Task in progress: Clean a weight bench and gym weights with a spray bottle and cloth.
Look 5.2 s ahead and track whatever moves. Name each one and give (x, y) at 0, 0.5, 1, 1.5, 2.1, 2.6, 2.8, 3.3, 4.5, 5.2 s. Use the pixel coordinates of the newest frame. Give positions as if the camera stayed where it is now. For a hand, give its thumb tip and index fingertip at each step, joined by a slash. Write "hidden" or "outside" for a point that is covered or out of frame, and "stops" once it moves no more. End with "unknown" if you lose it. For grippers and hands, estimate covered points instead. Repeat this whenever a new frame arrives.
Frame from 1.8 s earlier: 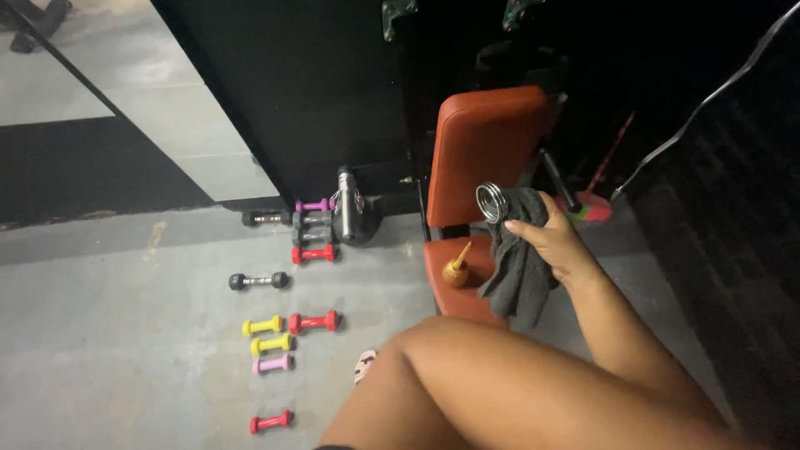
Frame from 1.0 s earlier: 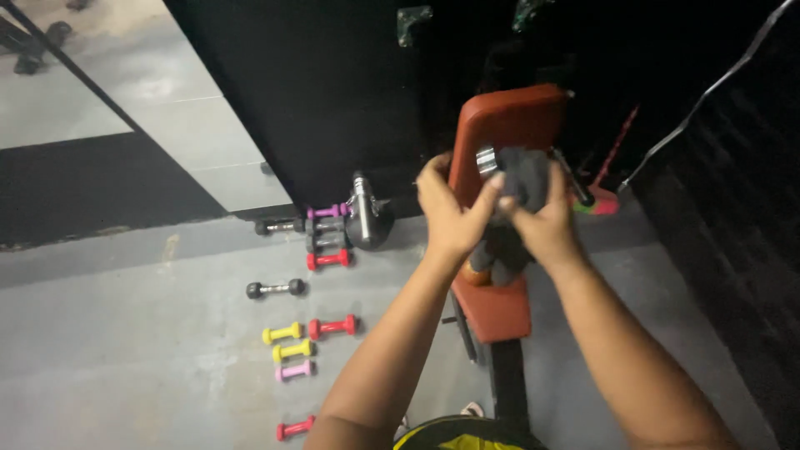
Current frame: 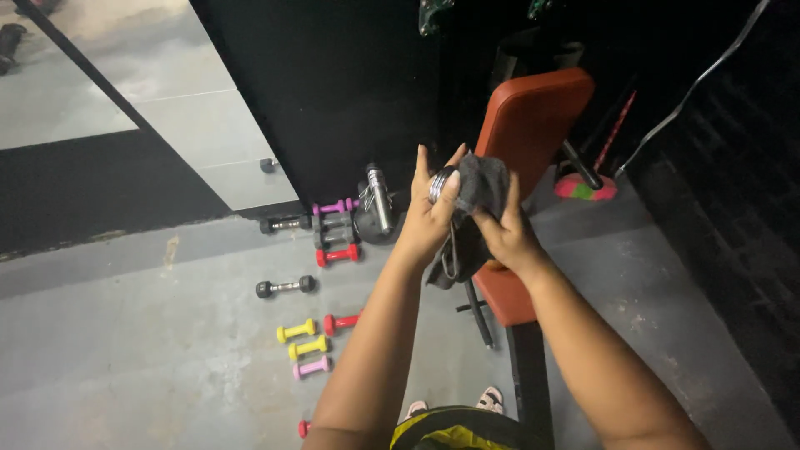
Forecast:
dark gray cloth: (478, 200) (491, 269) (474, 264) (473, 203) (521, 249) (718, 331) (773, 305) (756, 259) (645, 197) (654, 213)
chrome spring collar: (441, 188) (453, 199) (412, 194) (447, 208) (490, 225) (683, 296) (711, 262) (698, 239) (613, 168) (605, 193)
left hand: (457, 179)/(425, 143) (457, 193)/(470, 195) (406, 190)/(412, 196) (462, 220)/(453, 203) (485, 237)/(492, 221) (698, 311)/(700, 294) (736, 276)/(730, 264) (730, 243)/(733, 236) (630, 168)/(628, 171) (619, 187)/(618, 187)
right hand: (475, 211)/(500, 167) (495, 227)/(485, 206) (483, 249)/(482, 211) (476, 220)/(493, 183) (532, 246)/(548, 207) (749, 281)/(733, 268) outside outside (650, 200)/(660, 180) (652, 214)/(652, 188)

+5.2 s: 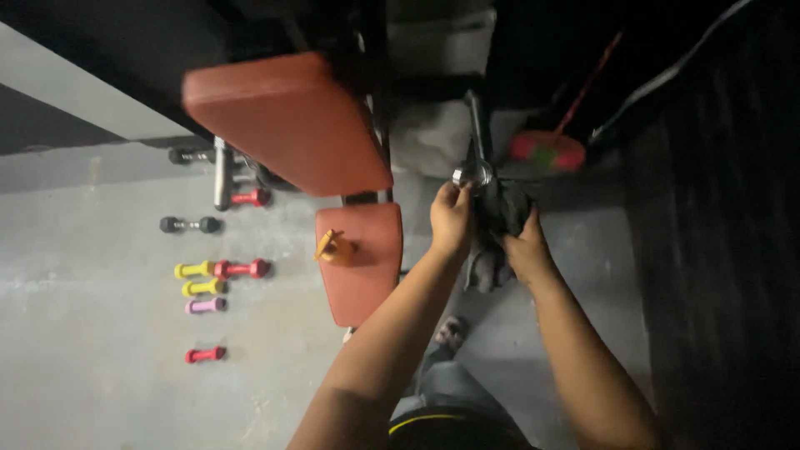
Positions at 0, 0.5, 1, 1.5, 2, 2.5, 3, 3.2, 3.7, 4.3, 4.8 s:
dark gray cloth: (500, 225) (521, 239) (522, 194) (523, 165) (524, 161) (520, 163) (519, 165) (505, 175) (377, 168) (251, 183) (274, 182)
chrome spring collar: (471, 176) (471, 191) (497, 167) (494, 163) (494, 167) (483, 132) (489, 88) (489, 88) (489, 88) hidden hidden
chrome spring collar: hidden hidden hidden hidden hidden hidden hidden hidden hidden (218, 145) (241, 147)
left hand: (468, 183)/(471, 182) (467, 187)/(468, 185) (488, 161)/(490, 145) (498, 159)/(485, 146) (506, 158)/(481, 148) (485, 124)/(464, 115) (461, 126)/(453, 122) (448, 162)/(444, 159) (339, 166)/(341, 156) (237, 175)/(234, 184) (266, 150)/(233, 151)
right hand: (494, 227)/(513, 190) (518, 236)/(541, 221) (515, 195)/(525, 188) (515, 169)/(535, 159) (522, 163)/(538, 150) (515, 166)/(534, 155) (517, 168)/(534, 159) (511, 176)/(515, 165) (395, 150)/(388, 140) (256, 172)/(259, 158) (282, 173)/(288, 159)

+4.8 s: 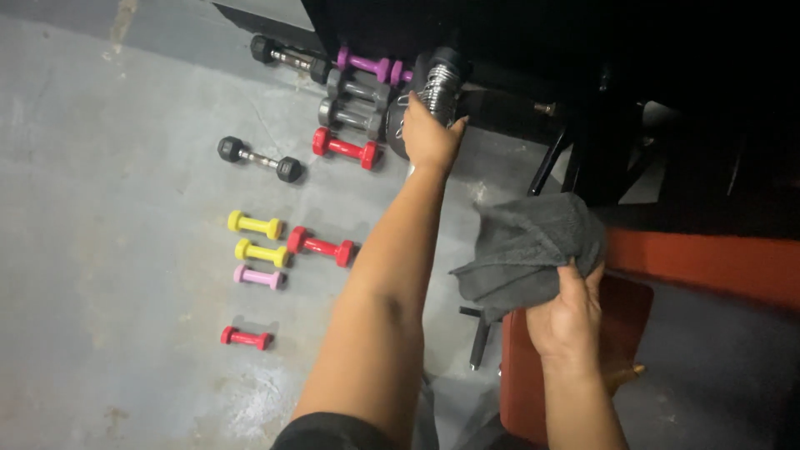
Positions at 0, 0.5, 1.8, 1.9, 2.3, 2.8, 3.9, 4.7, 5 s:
dark gray cloth: (525, 250) (517, 250) outside hidden hidden hidden hidden hidden outside
chrome spring collar: (435, 100) (434, 122) outside hidden hidden hidden hidden hidden hidden
left hand: (464, 121)/(408, 91) (455, 136)/(393, 111) outside/(678, 390) outside unknown
right hand: (565, 259)/(579, 228) (552, 251)/(562, 223) outside unknown

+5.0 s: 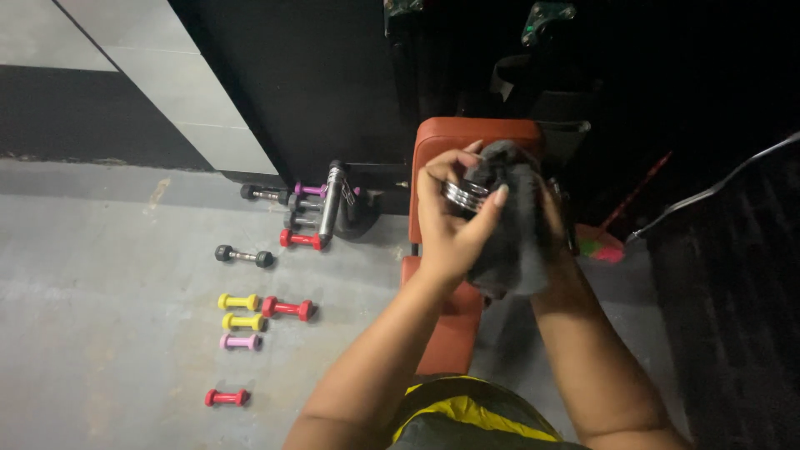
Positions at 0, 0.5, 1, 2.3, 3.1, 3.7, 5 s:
dark gray cloth: (515, 222) (496, 179) (480, 182) (487, 174) (520, 165) (492, 177) (473, 242)
chrome spring collar: (465, 195) (410, 172) (412, 162) hidden (476, 176) (462, 181) (380, 164)
left hand: (502, 192)/(461, 175) (436, 153)/(407, 159) (443, 159)/(384, 137) (469, 212)/(461, 201) (473, 193)/(469, 188) (470, 194)/(460, 170) (383, 174)/(384, 169)
right hand: (538, 173)/(518, 175) (526, 183)/(527, 166) (471, 199)/(496, 171) (474, 171)/(493, 129) (522, 157)/(542, 122) (484, 189)/(515, 150) (482, 236)/(483, 208)

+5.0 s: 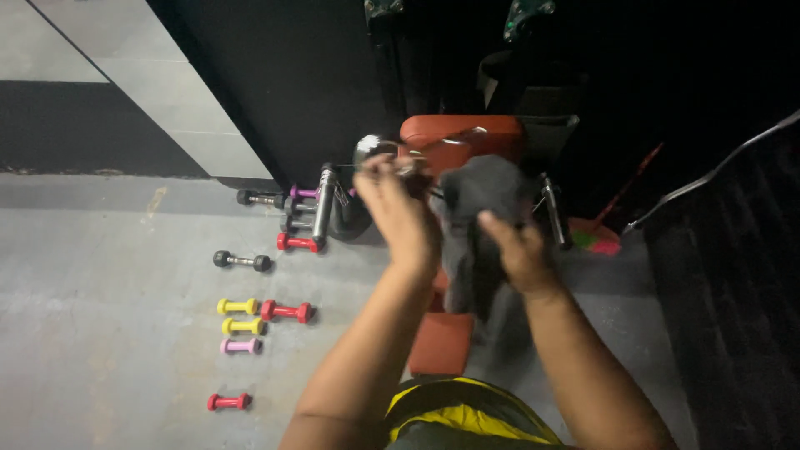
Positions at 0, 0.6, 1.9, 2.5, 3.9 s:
dark gray cloth: (480, 225) (527, 314) (606, 333) (603, 300) (602, 293)
chrome spring collar: (380, 153) (510, 246) (598, 285) (608, 249) (584, 196)
left hand: (384, 163)/(385, 158) (501, 248)/(505, 241) (584, 285)/(583, 268) (593, 270)/(579, 249) (564, 254)/(565, 239)
right hand: (489, 218)/(488, 190) (512, 310)/(537, 267) (620, 325)/(610, 318) (625, 284)/(615, 287) (618, 297)/(607, 291)

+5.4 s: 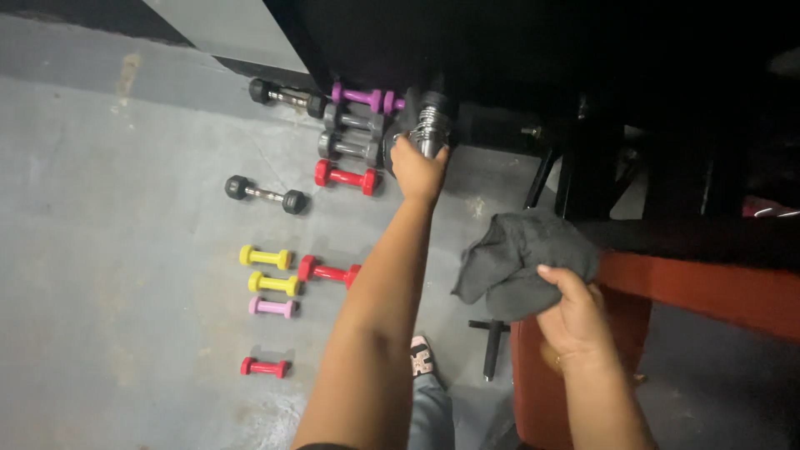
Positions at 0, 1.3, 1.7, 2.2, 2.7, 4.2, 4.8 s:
dark gray cloth: (522, 260) (472, 259) (483, 272) outside hidden hidden hidden
chrome spring collar: (425, 132) (381, 223) (380, 236) outside hidden hidden hidden
left hand: (447, 150)/(408, 133) (403, 228)/(363, 212) (405, 237)/(354, 225) outside unknown
right hand: (549, 270)/(542, 246) (480, 256)/(484, 228) (500, 287)/(485, 268) outside unknown

